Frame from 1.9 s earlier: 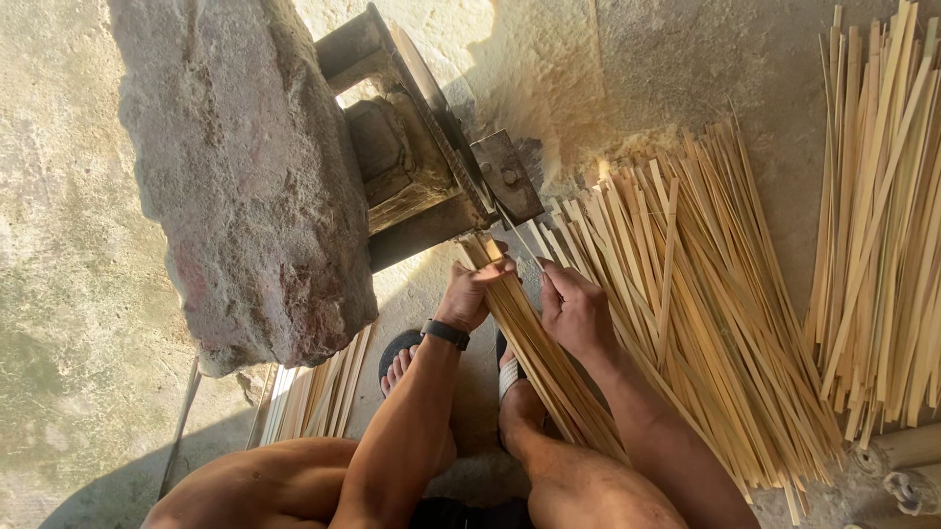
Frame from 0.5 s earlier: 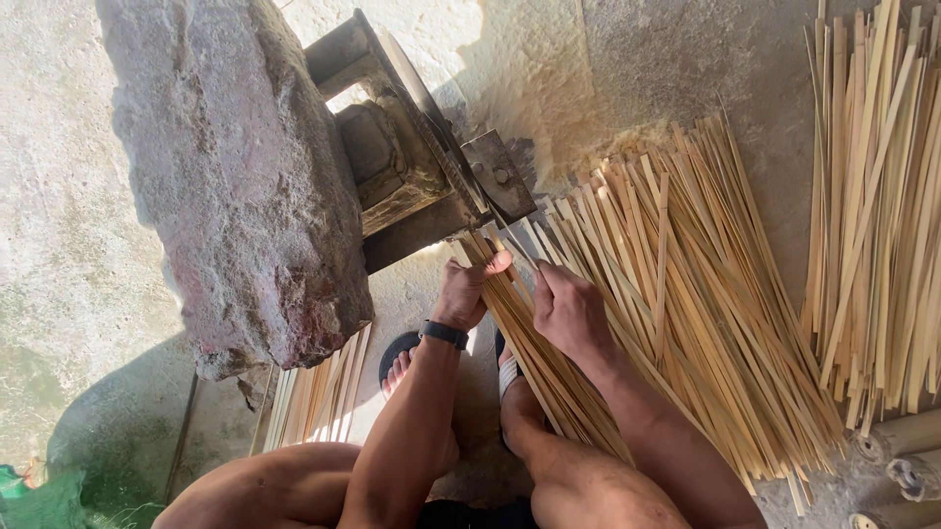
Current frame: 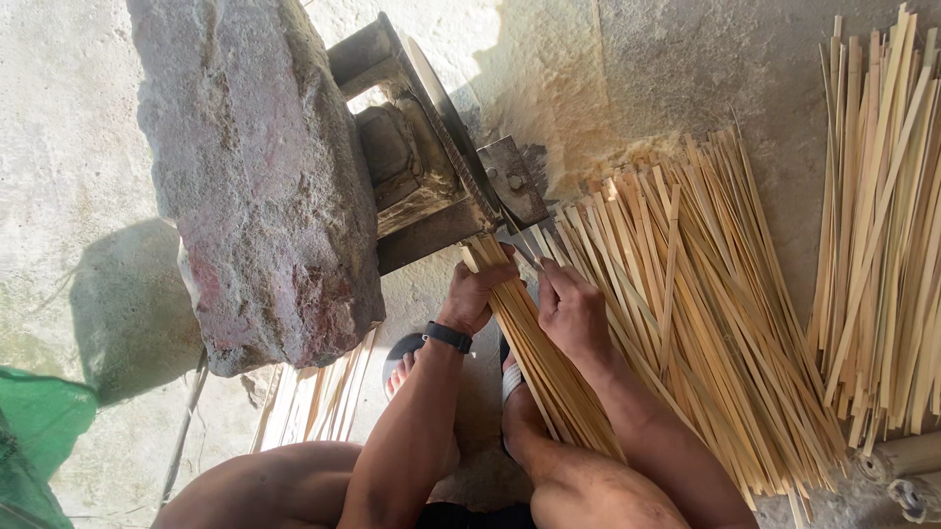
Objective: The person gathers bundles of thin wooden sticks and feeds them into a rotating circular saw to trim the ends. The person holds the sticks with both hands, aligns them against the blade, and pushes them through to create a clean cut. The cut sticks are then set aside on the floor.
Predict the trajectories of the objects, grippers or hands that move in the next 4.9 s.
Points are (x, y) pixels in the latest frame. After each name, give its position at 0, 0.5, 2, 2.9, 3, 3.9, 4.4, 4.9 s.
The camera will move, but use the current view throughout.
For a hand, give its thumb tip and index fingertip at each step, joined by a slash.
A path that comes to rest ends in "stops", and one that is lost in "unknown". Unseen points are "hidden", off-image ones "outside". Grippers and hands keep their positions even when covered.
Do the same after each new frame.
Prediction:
thin wooden stick: hidden hidden hidden hidden hidden (579, 327) (603, 343) (611, 353)
right hand: (543, 275)/(542, 265) (568, 311)/(573, 293) (569, 309)/(565, 295) (568, 312)/(572, 293) (557, 314)/(559, 301) (537, 265)/(537, 254) (558, 293)/(557, 276) (568, 301)/(571, 284)

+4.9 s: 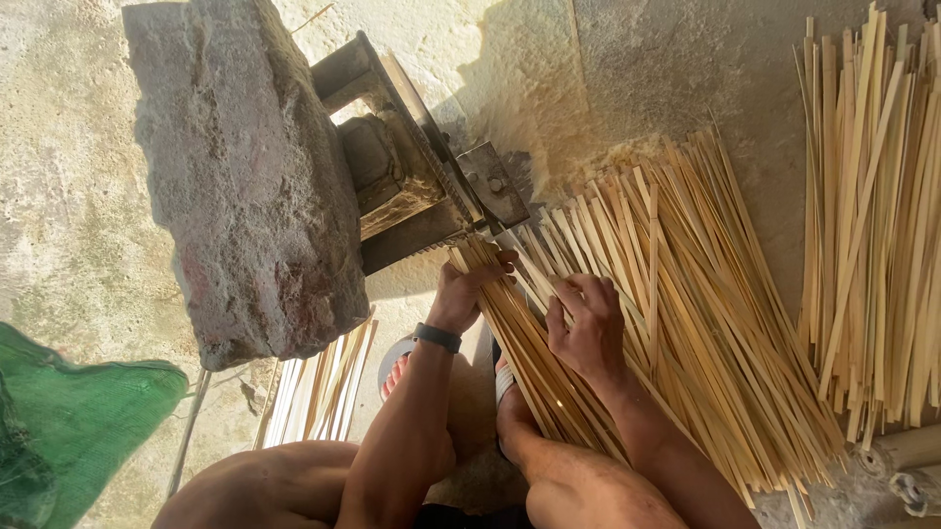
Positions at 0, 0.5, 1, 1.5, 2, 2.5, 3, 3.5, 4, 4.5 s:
thin wooden stick: hidden (570, 329) (591, 352) hidden hidden hidden hidden hidden hidden hidden
thin wooden stick: hidden hidden hidden (565, 321) (583, 342) (592, 345) hidden hidden hidden hidden
thin wooden stick: hidden hidden hidden hidden hidden hidden (557, 319) (574, 335) (587, 349) hidden
right hand: (548, 298)/(551, 281) (522, 270)/(523, 259) (551, 303)/(557, 289) (516, 263)/(518, 258) (535, 292)/(535, 281) (541, 293)/(545, 276) (513, 262)/(514, 250) (529, 283)/(530, 277) (533, 308)/(546, 283) (529, 313)/(532, 307)

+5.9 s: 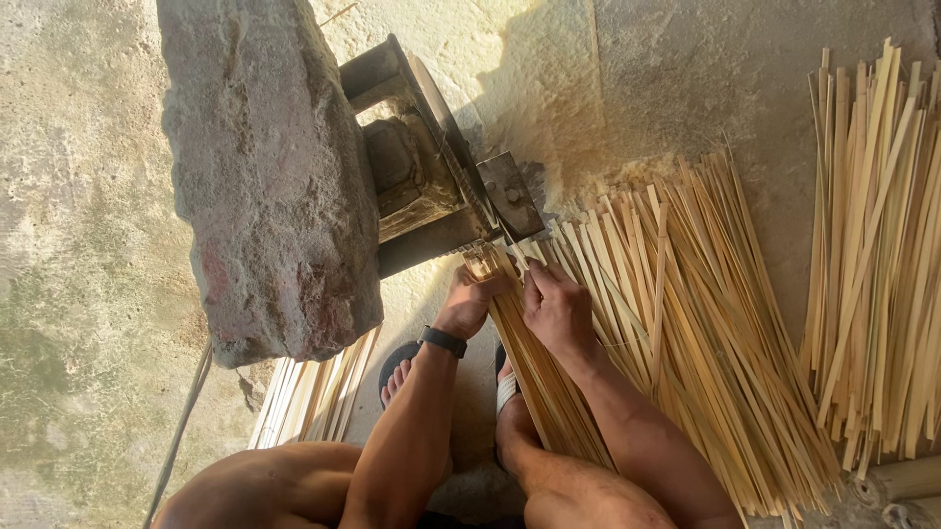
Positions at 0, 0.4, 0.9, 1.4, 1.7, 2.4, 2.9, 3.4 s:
thin wooden stick: (570, 338) (590, 360) hidden hidden hidden hidden hidden hidden
thin wooden stick: hidden hidden (568, 333) (576, 344) (588, 353) hidden hidden hidden
right hand: (533, 281)/(531, 266) (550, 314)/(557, 299) (530, 273)/(531, 262) (534, 283)/(534, 270) (545, 292)/(547, 277) (545, 295)/(543, 280) (547, 305)/(550, 287) (552, 318)/(551, 307)

